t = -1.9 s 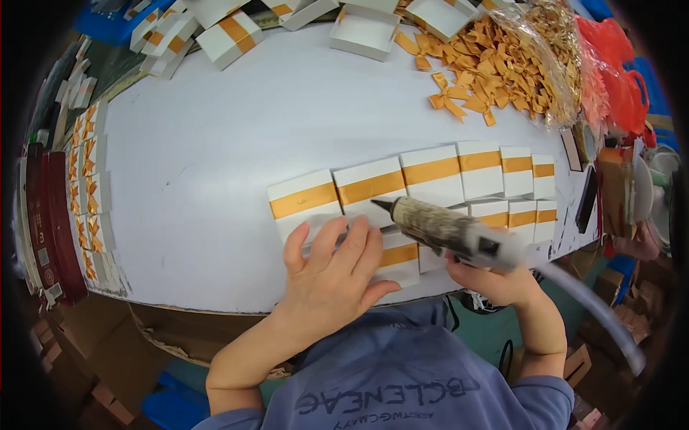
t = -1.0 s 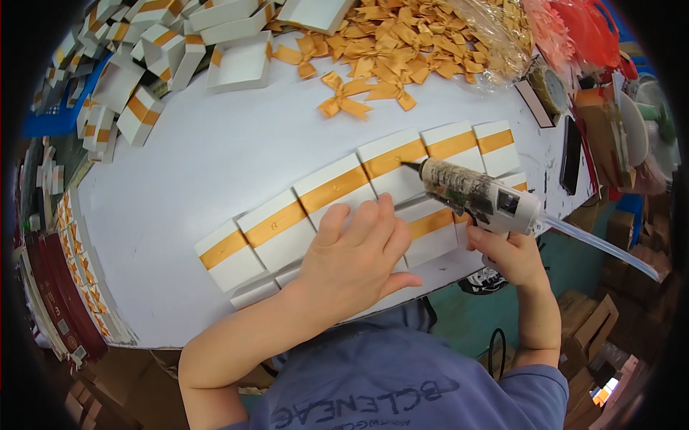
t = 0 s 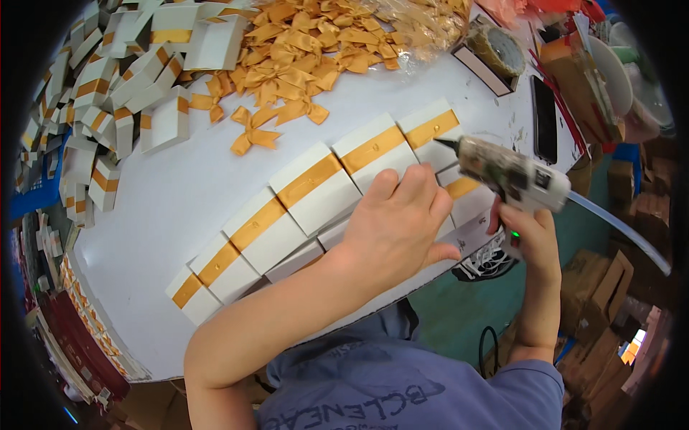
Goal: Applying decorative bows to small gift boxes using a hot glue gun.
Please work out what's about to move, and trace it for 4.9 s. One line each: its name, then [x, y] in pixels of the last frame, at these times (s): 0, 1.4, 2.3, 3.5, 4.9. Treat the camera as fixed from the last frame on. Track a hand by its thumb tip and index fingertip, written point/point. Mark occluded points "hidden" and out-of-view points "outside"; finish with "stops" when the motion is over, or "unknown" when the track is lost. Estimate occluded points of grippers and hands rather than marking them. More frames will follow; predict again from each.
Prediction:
white hot glue gun: [511, 175] [382, 314] [497, 245] [387, 296] [542, 66]
left hand: [439, 256]/[431, 202] [326, 347]/[305, 337] [416, 300]/[403, 280] [342, 333]/[322, 329] [177, 248]/[151, 237]
right hand: [505, 212]/[496, 204] [382, 334]/[378, 323] [480, 278]/[470, 246] [393, 320]/[394, 306] [244, 130]/[240, 126]

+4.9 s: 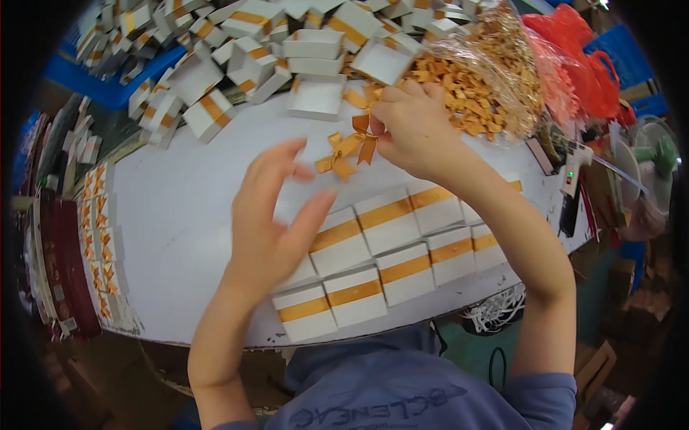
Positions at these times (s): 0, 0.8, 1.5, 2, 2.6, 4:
gold ribbon bow: [364, 135] [286, 257] [288, 250] [267, 250] stops
gold ribbon bow: [338, 155] [338, 155] [324, 160] [257, 201] [315, 250] [360, 240]
left hand: [323, 199]/[310, 176] [268, 275]/[267, 257] [271, 276]/[276, 250] [243, 214]/[252, 199] [307, 266]/[306, 260] [344, 189]/[335, 167]
right hand: [389, 139]/[387, 134] [297, 245]/[310, 243] [316, 160]/[324, 155] [270, 202]/[274, 195] [331, 257]/[334, 250] [376, 131]/[376, 125]

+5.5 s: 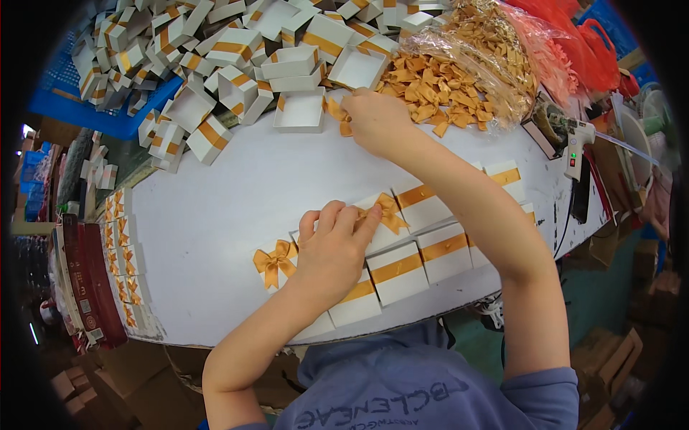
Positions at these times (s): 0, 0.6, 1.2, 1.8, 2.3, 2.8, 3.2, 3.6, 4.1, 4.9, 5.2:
gold ribbon bow: [339, 112] [373, 148] [417, 183] [422, 195] [429, 189] [425, 197] stops
gold ribbon bow: hidden hidden hidden hidden hidden [414, 123] [462, 155] [468, 182] [471, 184] [467, 188] [467, 188]
gold ribbon bow: hidden hidden hidden hidden hidden hidden hidden hidden hidden [444, 124] [472, 142]
left hand: [354, 238]/[374, 209] [361, 151]/[341, 141] [393, 196]/[403, 169] [407, 217]/[413, 192] [398, 220]/[423, 190] [389, 139]/[387, 125] [446, 160]/[441, 146] [450, 194]/[458, 176] [445, 201]/[458, 182] [431, 133]/[423, 109] [462, 144]/[444, 120]
right hand: [355, 122]/[355, 117] [378, 153]/[380, 149] [424, 172]/[434, 181] [432, 186]/[437, 187] [403, 126]/[408, 125] [415, 144]/[417, 137] [466, 144]/[463, 149] [470, 175]/[476, 174] [466, 156]/[470, 149] [464, 135]/[462, 123] [478, 135]/[475, 143]

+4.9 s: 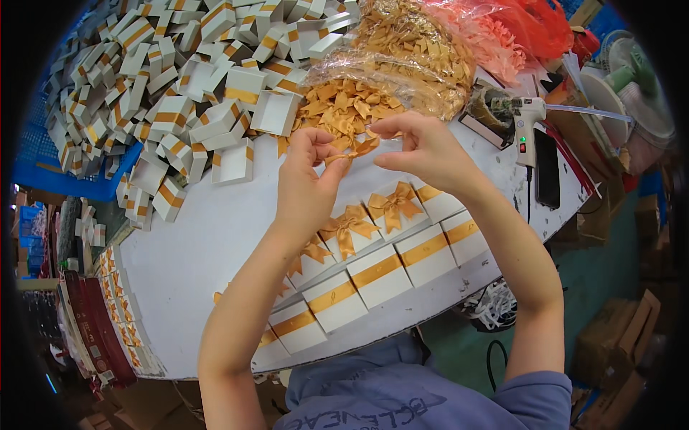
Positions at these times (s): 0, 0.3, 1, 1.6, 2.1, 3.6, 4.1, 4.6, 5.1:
gold ribbon bow: [351, 149] [380, 162] [437, 184] [439, 177] [447, 179] stops
left hand: [344, 160]/[331, 138] [372, 166]/[352, 145] [424, 190]/[430, 174] [423, 205]/[430, 185] [394, 211]/[400, 195] [265, 343]/[257, 333] [266, 354]/[269, 336] [262, 288]/[249, 265] [281, 214]/[279, 210]
right hand: [379, 154]/[377, 141] [390, 150]/[392, 159] [443, 169]/[448, 170] [446, 170]/[455, 165] [331, 157]/[327, 147] [275, 329]/[285, 328] [330, 158]/[333, 151] [342, 139]/[347, 134] [326, 141]/[337, 135]

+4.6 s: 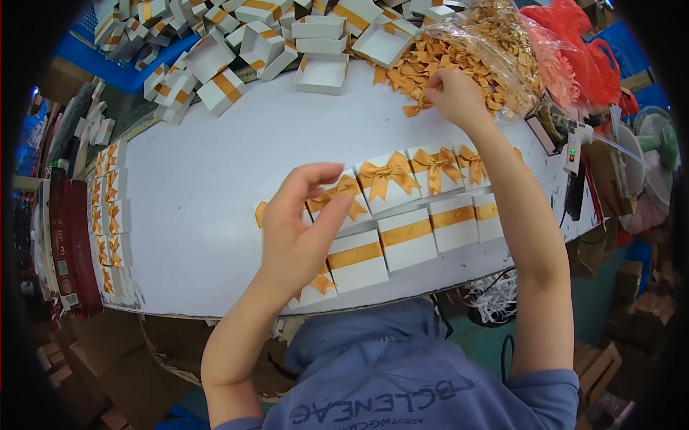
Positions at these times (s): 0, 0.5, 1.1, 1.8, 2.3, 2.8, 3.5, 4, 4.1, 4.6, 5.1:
gold ribbon bow: hidden [416, 105] [375, 132] [357, 228] [354, 261] [355, 262] [353, 274] [358, 260] [359, 260] [389, 257] [389, 257]
gold ribbon bow: hidden hidden hidden hidden hidden hidden hidden hidden hidden [428, 107] [413, 186]
left hand: [345, 203]/[336, 173] [382, 133]/[373, 130] [354, 127]/[338, 120] [342, 199]/[335, 179] [330, 219]/[329, 208] [339, 237]/[321, 227] [341, 272]/[344, 260] [345, 267]/[345, 247] [339, 272]/[348, 250] [342, 256]/[354, 227] [394, 180]/[389, 183]
right hand: [428, 96]/[432, 94] [415, 91]/[425, 90] [375, 121]/[377, 129] [366, 177]/[356, 186] [366, 197]/[360, 200] [365, 214]/[364, 219] [367, 259]/[378, 257] [371, 245]/[382, 249] [375, 233]/[384, 228] [432, 108]/[440, 106] [418, 189]/[416, 183]

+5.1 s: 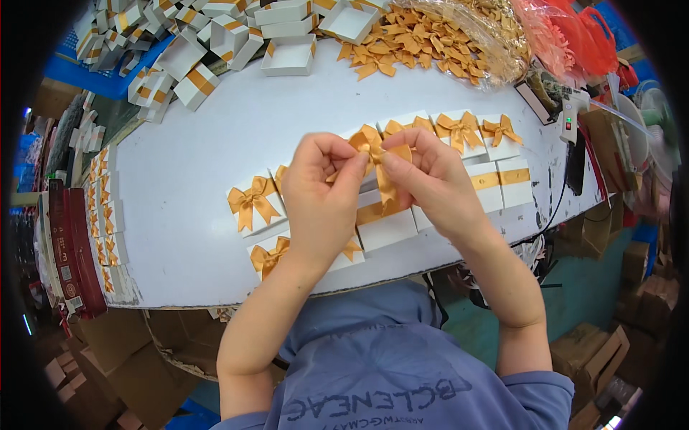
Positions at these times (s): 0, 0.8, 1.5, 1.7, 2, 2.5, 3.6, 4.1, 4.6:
gold ribbon bow: [377, 157] [388, 211] stops
gold ribbon bow: hidden hidden [368, 83] [383, 91] [421, 125] [435, 187] [438, 193] stops
gold ribbon bow: hidden hidden hidden hidden hidden hidden hidden [401, 42] [461, 122]
left hand: [358, 154]/[352, 157] [370, 234]/[375, 207] [358, 181]/[353, 144] [376, 130]/[379, 103] [405, 125]/[386, 114] [418, 194]/[426, 174] [411, 210]/[433, 181] [389, 98]/[382, 83] [451, 109]/[435, 107]
right hand: [384, 161]/[385, 155] [403, 199]/[415, 200] [391, 86]/[398, 83] [400, 113]/[404, 111] [447, 119]/[435, 121] [444, 178]/[448, 183] [413, 54]/[420, 54] [404, 56]/[410, 54] [464, 113]/[457, 119]

